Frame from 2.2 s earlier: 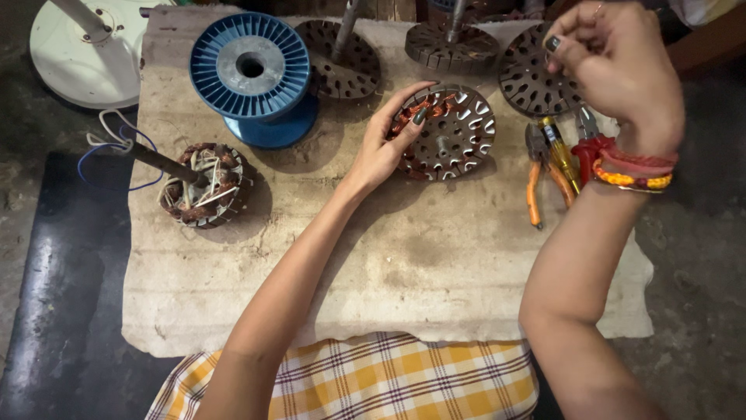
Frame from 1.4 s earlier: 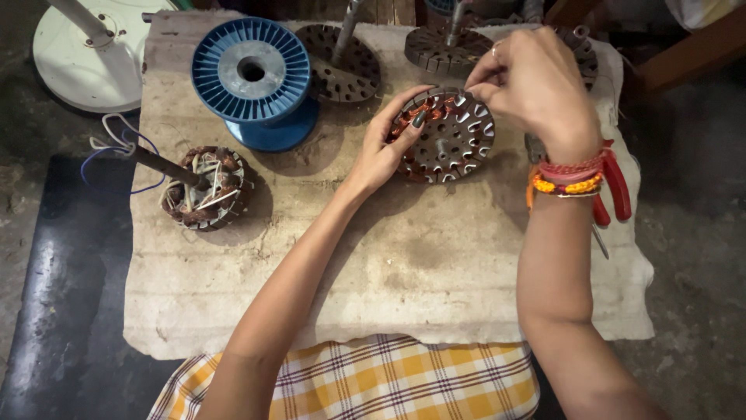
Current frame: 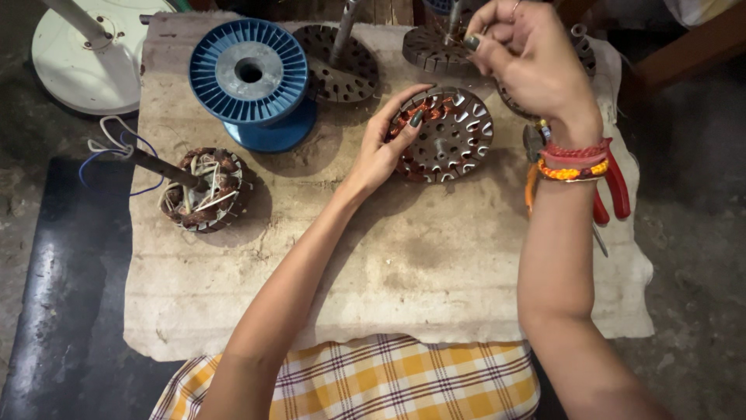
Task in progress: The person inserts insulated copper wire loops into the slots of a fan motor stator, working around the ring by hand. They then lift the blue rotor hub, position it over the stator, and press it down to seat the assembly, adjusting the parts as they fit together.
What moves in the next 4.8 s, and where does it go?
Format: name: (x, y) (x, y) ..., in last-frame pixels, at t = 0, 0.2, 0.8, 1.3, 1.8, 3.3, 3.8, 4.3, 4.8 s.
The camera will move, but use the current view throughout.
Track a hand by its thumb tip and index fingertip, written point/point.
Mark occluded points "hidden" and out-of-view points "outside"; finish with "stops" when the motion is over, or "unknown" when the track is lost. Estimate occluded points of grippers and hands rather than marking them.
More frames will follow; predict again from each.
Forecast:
thin copper wire strand: (465, 45) (464, 72) (453, 79) (428, 83) (460, 76) (462, 87) (428, 68) (460, 74) (564, 92)
right hand: (476, 42)/(470, 38) (474, 67)/(468, 59) (461, 75)/(455, 69) (441, 78)/(433, 73) (472, 76)/(466, 76) (478, 84)/(469, 74) (444, 63)/(436, 59) (473, 71)/(466, 65) (576, 88)/(579, 84)

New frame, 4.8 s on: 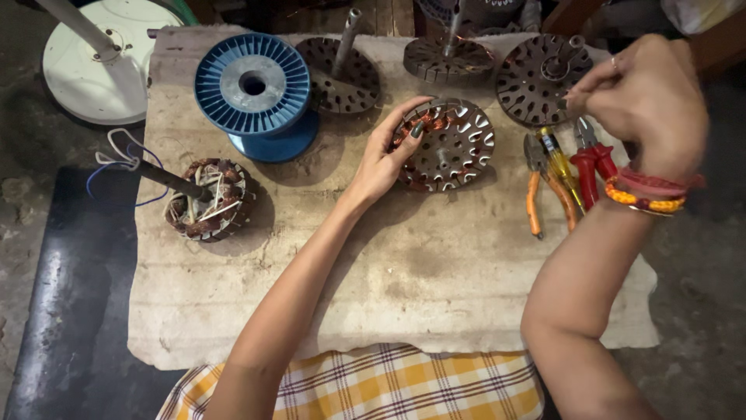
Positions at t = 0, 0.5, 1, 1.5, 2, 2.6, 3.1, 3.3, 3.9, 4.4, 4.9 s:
blue plastic wire spool: (255, 96) (255, 96) (255, 96) (255, 96) (255, 96) (255, 96) (255, 96) (255, 96) (255, 96) (258, 92) (226, 76)
slotted stator with copper coils and white insulation: (443, 145) (442, 145) (443, 145) (444, 144) (444, 144) (443, 145) (443, 144) (443, 145) (442, 145) (431, 146) (428, 145)
thin copper wire strand: (565, 99) (465, 111) (462, 96) (426, 75) (436, 86) (452, 86) (550, 122) (578, 124) hidden hidden hidden
left hand: (422, 135)/(428, 100) (422, 136)/(428, 100) (424, 135)/(430, 99) (424, 136)/(429, 98) (424, 138)/(425, 96) (422, 137)/(428, 97) (423, 134)/(430, 99) (422, 134)/(429, 99) (413, 134)/(415, 98) (245, 94)/(171, 93) (196, 92)/(151, 87)
right hand: (578, 96)/(580, 91) (468, 117)/(469, 85) (473, 91)/(468, 83) (436, 68)/(431, 64) (449, 83)/(420, 77) (462, 85)/(437, 76) (563, 123)/(533, 111) (589, 123)/(563, 110) (429, 116)/(425, 65) (415, 122)/(405, 96) (407, 113)/(396, 83)

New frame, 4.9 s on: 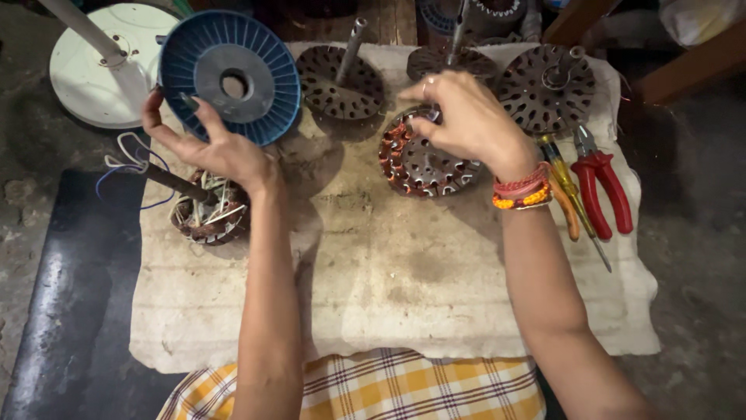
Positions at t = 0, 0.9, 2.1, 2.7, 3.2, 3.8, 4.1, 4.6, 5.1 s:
blue plastic wire spool: (231, 82) (312, 104) (322, 73) (359, 144) (329, 150) (286, 95) (279, 94) (278, 130) (318, 147)
thin copper wire strand: hidden (469, 20) (351, 160) (378, 112) (369, 92) (366, 124) (352, 142) (355, 164) (387, 145)
left hand: (201, 97)/(157, 92) (240, 93)/(221, 55) (266, 95)/(280, 81) (310, 99)/(319, 64) (321, 123)/(323, 92) (317, 113)/(306, 92) (282, 103)/(282, 84) (247, 147)/(254, 129) (256, 149)/(255, 124)
right hand: (410, 120)/(399, 90) (489, 18)/(462, 29) (359, 163)/(361, 159) (385, 109)/(387, 100) (378, 97)/(372, 88) (372, 134)/(374, 136) (363, 160)/(361, 154) (367, 179)/(369, 179) (402, 166)/(388, 144)

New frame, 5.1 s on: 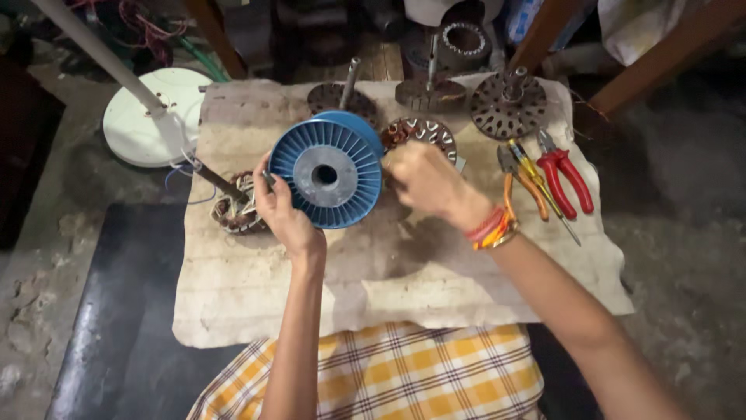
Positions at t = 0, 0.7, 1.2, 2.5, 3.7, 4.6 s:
blue plastic wire spool: (326, 170) (339, 181) stops
thin copper wire strand: (386, 166) (400, 111) (419, 109) (416, 91) (392, 109) (433, 158)
left hand: (275, 172)/(274, 153) (296, 176)/(293, 164) (383, 150)/(363, 113) (402, 124)/(406, 99) (386, 118)/(391, 104) (386, 111)/(400, 83)
right hand: (400, 182)/(386, 164) (403, 111)/(401, 107) (427, 122)/(417, 105) (419, 82)/(414, 81) (419, 109)/(395, 105) (458, 161)/(437, 156)

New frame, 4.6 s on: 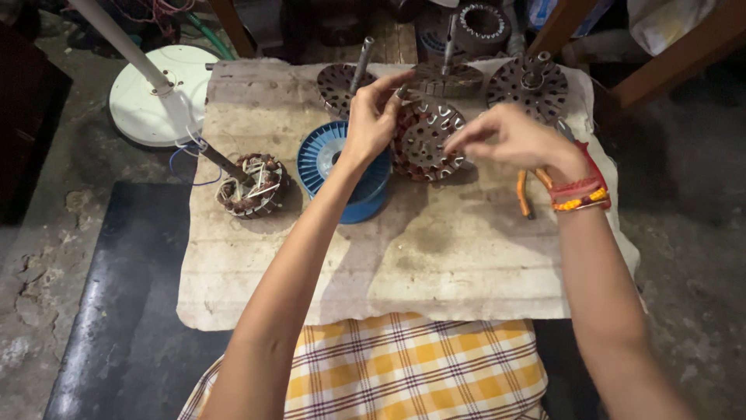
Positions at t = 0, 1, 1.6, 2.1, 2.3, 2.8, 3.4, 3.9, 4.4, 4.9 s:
blue plastic wire spool: (344, 170) (344, 170) (344, 170) (344, 170) (344, 170) (344, 170) (345, 169) (336, 171) (324, 124) (349, 183)
thin copper wire strand: (444, 146) (443, 58) (441, 67) (445, 60) (474, 65) (557, 161) (477, 148) (408, 137) (406, 206) (390, 176)
left hand: (397, 96)/(413, 67) (411, 101)/(419, 82) (406, 106)/(417, 87) (409, 105)/(421, 82) (408, 100)/(419, 78) (416, 146)/(434, 108) (374, 201)/(343, 112) (271, 159)/(312, 122) (320, 149)/(248, 78) (367, 204)/(331, 124)
right hand: (469, 150)/(448, 144) (466, 18)/(454, 8) (460, 45)/(448, 40) unknown

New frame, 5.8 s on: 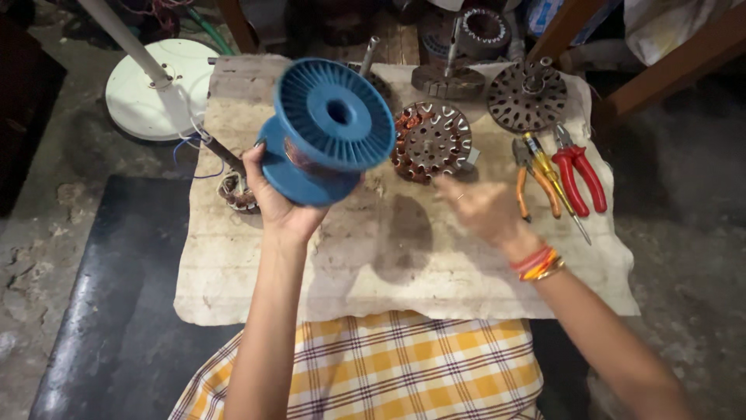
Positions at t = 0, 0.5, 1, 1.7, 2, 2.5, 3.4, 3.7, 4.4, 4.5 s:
blue plastic wire spool: (325, 133) (355, 156) (372, 195) (347, 164) (379, 196) (333, 151) (333, 166) (342, 163) (348, 203) (345, 191)
thin copper wire strand: (436, 183) (418, 217) (399, 139) (397, 200) (403, 134) (378, 209) (389, 198) (381, 214) (386, 159) (397, 157)
left hand: (258, 147)/(295, 127) (364, 185)/(297, 113) (327, 190)/(344, 125) (354, 185)/(303, 122) (353, 211)/(348, 130) (325, 171)/(283, 124) (291, 165)/(298, 146) (346, 182)/(300, 123) (306, 184)/(326, 164) (293, 173)/(320, 164)
right hand: (444, 192)/(439, 175) (429, 225)/(422, 216) (407, 148)/(400, 141) (403, 202)/(397, 196) (407, 140)/(399, 133) (388, 211)/(382, 209) (389, 203)/(380, 197) (384, 218)/(383, 213) (391, 170)/(387, 162) (391, 172)/(387, 159)

